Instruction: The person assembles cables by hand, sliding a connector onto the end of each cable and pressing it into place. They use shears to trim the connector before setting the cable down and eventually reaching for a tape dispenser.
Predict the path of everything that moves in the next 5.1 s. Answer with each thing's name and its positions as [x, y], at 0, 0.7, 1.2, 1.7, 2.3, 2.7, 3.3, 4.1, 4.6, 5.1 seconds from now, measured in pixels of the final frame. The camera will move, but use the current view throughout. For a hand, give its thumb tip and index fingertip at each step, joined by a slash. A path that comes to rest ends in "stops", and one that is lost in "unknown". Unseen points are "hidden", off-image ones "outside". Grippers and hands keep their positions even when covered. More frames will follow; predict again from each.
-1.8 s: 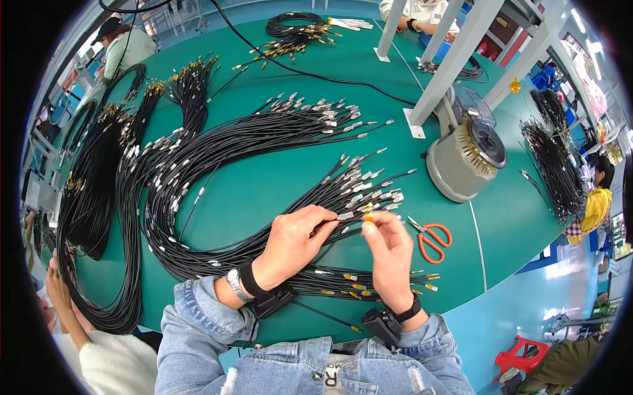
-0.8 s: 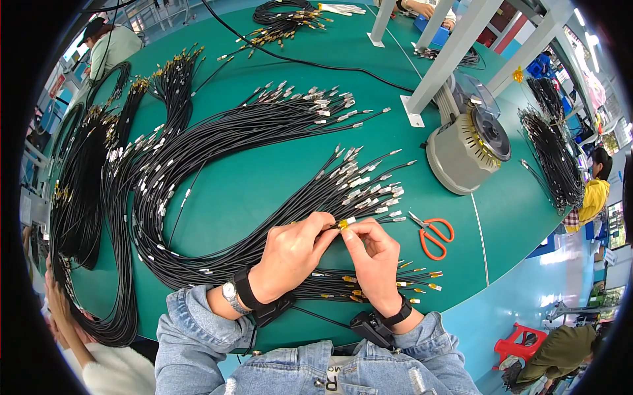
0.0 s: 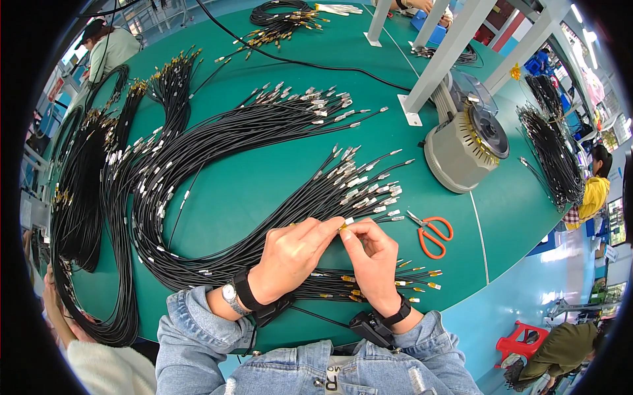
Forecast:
black cable with metal connector: [339, 227] [331, 229] [327, 227] hidden hidden hidden hidden [334, 249] stops
small piece of yellow tape: [343, 226] [340, 227] [337, 226] hidden hidden hidden hidden [336, 247] stops
left hand: [332, 236]/[338, 218] [333, 233]/[334, 221] [329, 232]/[329, 224] [481, 119]/[477, 118] [474, 156]/[478, 151] [452, 171]/[469, 165] [504, 160]/[506, 159] [328, 253]/[327, 250] stops
right hand: [342, 234]/[343, 233] [341, 236]/[339, 234] [338, 235]/[337, 234] [318, 248]/[316, 243] [345, 250]/[345, 230] [348, 239]/[342, 234] [349, 261]/[351, 241] [341, 257]/[339, 253] stops

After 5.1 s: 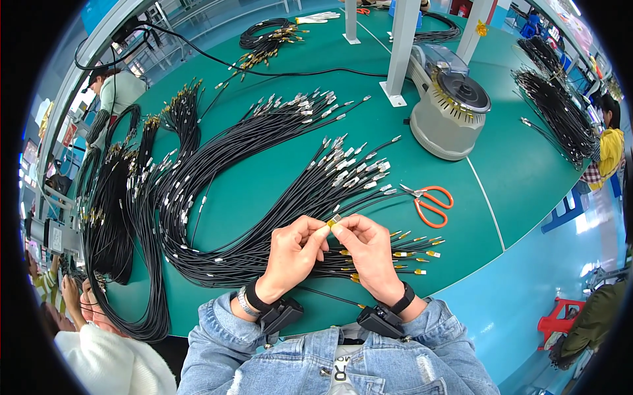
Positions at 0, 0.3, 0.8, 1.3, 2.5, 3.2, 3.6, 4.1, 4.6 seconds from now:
black cable with metal connector: hidden hidden hidden hidden [367, 195] [374, 192] [426, 208] [425, 222] [424, 222]
small piece of yellow tape: hidden hidden hidden hidden [470, 118] [479, 160] [443, 220] [428, 225] [427, 224]
left hand: [325, 229]/[326, 232] [324, 229]/[327, 233] [324, 233]/[327, 243] [329, 234]/[328, 242] [338, 231]/[334, 222] [368, 200]/[366, 190] [420, 215]/[418, 204] [411, 227]/[413, 222] [405, 229]/[418, 216]
right hand: [336, 229]/[334, 231] [335, 229]/[334, 230] [333, 231]/[330, 229] [337, 230]/[333, 228] [475, 114]/[469, 121] [486, 163]/[483, 172] [446, 225]/[444, 230] [432, 235]/[430, 234] [429, 232]/[429, 232]

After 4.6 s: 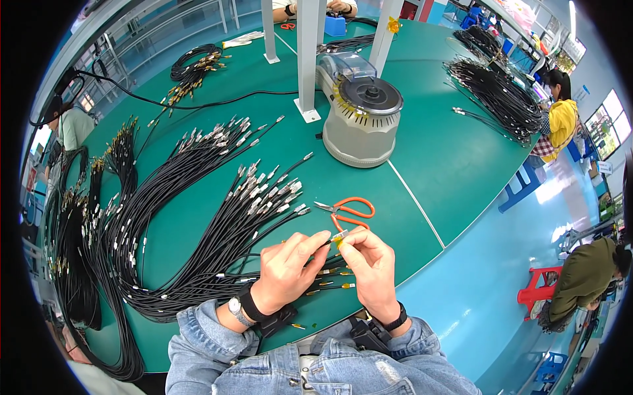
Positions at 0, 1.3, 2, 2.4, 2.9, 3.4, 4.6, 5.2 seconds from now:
small piece of yellow tape: [337, 240] [341, 241] [338, 243] [332, 237] [334, 241] [326, 233] stops
left hand: [319, 247]/[324, 234] [319, 252]/[336, 239] [330, 251]/[334, 238] [324, 243]/[325, 236] [326, 246]/[328, 241] [319, 235]/[329, 240] [316, 230]/[317, 253] [318, 235]/[321, 260]
right hand: [341, 248]/[341, 248] [342, 249]/[342, 249] [341, 250]/[342, 250] [340, 247]/[339, 246] [334, 247]/[335, 246] [338, 250]/[341, 249] [326, 239]/[325, 232] [330, 236]/[324, 232]

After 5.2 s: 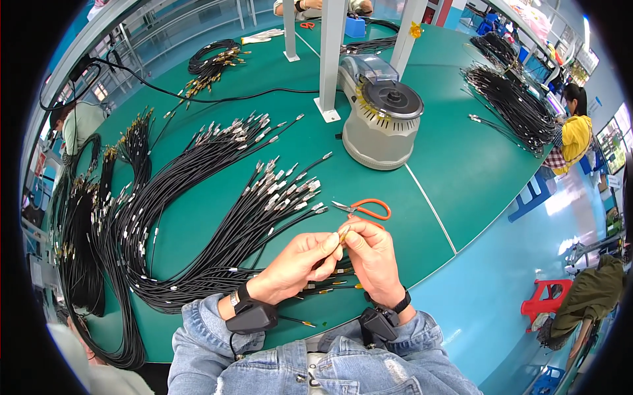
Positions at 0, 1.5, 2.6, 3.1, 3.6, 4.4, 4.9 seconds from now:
black cable with metal connector: hidden hidden [293, 221] [291, 219] [318, 236] [327, 241] [328, 241]
small piece of yellow tape: hidden hidden [388, 121] [397, 181] [354, 241] [332, 241] [333, 240]
left hand: [336, 234]/[338, 259] [340, 239]/[344, 259] [262, 247]/[260, 237] [267, 241]/[265, 237] [319, 241]/[316, 231] [323, 247]/[323, 240] [321, 247]/[321, 240]
right hand: [348, 236]/[341, 232] [352, 240]/[349, 237] [399, 116]/[395, 121] [403, 180]/[401, 190] [358, 246]/[356, 247] [333, 245]/[332, 246] [334, 245]/[333, 247]

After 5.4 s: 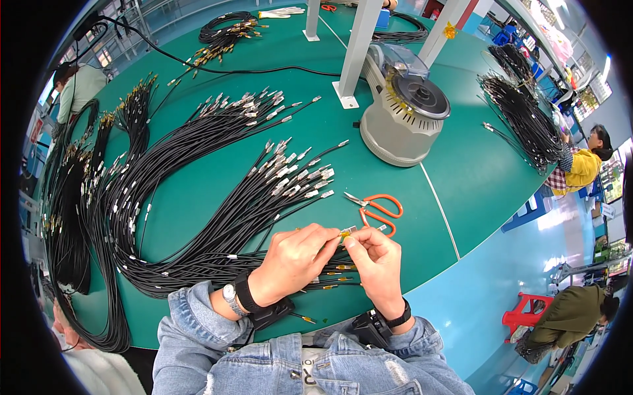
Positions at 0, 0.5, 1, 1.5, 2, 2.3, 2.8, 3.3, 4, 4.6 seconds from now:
black cable with metal connector: [339, 235] [341, 235] [349, 234] [341, 227] [340, 228] [334, 233] [326, 226] [330, 231] [332, 237] [336, 238]
small piece of yellow tape: [345, 235] [346, 235] [345, 234] [343, 232] [341, 231] [340, 232] [331, 223] [335, 229] [335, 234] [340, 237]
left hand: [334, 241]/[333, 235] [334, 243]/[334, 237] [328, 246]/[338, 236] [328, 239]/[338, 225] [328, 237]/[335, 225] [326, 238]/[329, 231] [323, 233]/[319, 232] [329, 237]/[324, 235] [326, 234]/[329, 251] [331, 240]/[330, 244]
right hand: [346, 240]/[344, 242] [347, 240]/[345, 242] [347, 240]/[345, 242] [349, 242]/[344, 233] [343, 240]/[340, 240] [340, 240]/[338, 240] [339, 241]/[335, 240] [340, 234]/[340, 232] [338, 237]/[336, 234] [354, 225]/[346, 222]

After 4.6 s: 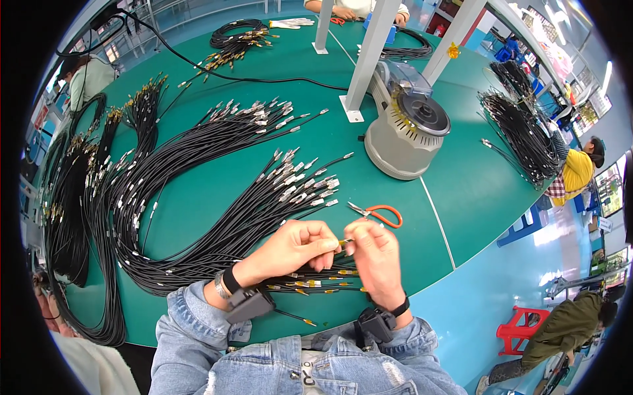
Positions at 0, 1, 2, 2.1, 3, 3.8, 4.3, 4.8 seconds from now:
small piece of yellow tape: hidden [430, 132] [331, 240] [331, 241] [333, 240] [334, 244] [330, 242] [327, 241]
left hand: [335, 245]/[333, 250] [281, 226]/[282, 214] [318, 243]/[316, 234] [317, 244]/[317, 235] [314, 248]/[322, 238] [314, 247]/[326, 237] [321, 249]/[320, 242] [318, 248]/[315, 243]
right hand: [357, 232]/[349, 229] [436, 131]/[430, 137] [332, 247]/[330, 250] [332, 246]/[330, 249] [333, 245]/[332, 249] [334, 254]/[330, 252] [330, 250]/[328, 248] [327, 248]/[326, 245]

